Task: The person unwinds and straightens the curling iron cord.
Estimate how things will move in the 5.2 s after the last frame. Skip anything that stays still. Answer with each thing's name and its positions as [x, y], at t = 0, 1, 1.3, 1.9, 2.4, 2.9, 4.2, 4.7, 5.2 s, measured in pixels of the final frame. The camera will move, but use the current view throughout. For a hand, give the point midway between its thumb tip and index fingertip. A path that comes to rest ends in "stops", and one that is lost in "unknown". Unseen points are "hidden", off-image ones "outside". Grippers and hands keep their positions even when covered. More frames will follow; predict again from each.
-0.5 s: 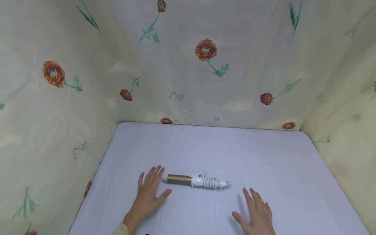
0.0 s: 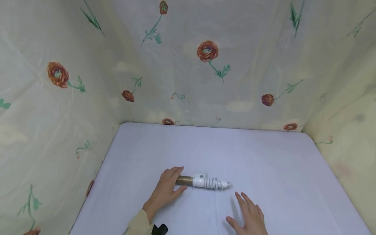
white and gold curling iron with cord: [196, 182] [196, 183] [195, 179] [196, 180] [196, 182] [198, 188] [195, 177] [194, 174] [195, 173]
left hand: [192, 173] [198, 177] [197, 176] [198, 176] [198, 177] [199, 182] [199, 174] [199, 172] [199, 171]
right hand: [235, 198] [225, 194] [225, 190] [214, 168] [206, 170] [209, 178] [216, 170] [216, 172] [219, 178]

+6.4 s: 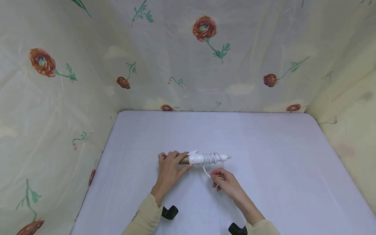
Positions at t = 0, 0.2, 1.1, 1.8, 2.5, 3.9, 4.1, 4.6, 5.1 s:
right hand: [217, 172] [215, 173] [215, 172] [217, 165] [220, 159] [222, 146] stops

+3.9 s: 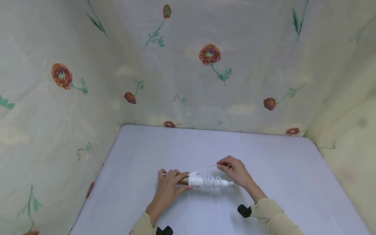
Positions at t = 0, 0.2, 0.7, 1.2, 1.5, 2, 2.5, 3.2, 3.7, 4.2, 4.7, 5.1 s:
right hand: [222, 162] [222, 162] [223, 160] [224, 161] [225, 163] [225, 167] [225, 175] [225, 190] [223, 198] [221, 202] [218, 200] [216, 198]

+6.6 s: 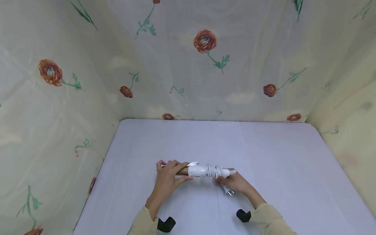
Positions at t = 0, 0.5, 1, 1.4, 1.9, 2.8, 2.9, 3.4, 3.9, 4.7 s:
right hand: [222, 175] [225, 169] [227, 159] [228, 155] [230, 151] [231, 163] [230, 169] [223, 195] [216, 195] [208, 178]

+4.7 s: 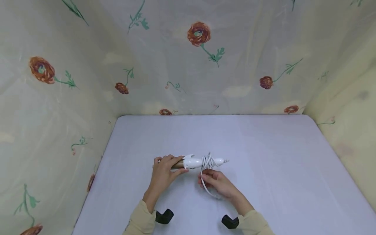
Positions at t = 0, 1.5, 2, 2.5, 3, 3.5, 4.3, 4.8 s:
right hand: [206, 172] [223, 159] [228, 158] [231, 159] [228, 166] [225, 173] [215, 162] [215, 164]

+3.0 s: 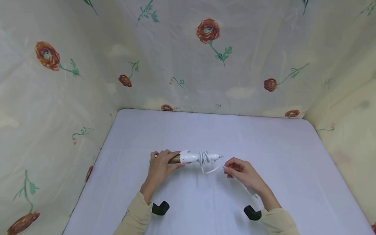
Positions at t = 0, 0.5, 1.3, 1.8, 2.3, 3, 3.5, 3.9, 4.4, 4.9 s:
right hand: [229, 165] [225, 172] [216, 161] [216, 162] [220, 154] [225, 150] [227, 152] [226, 158] [223, 171] [213, 184]

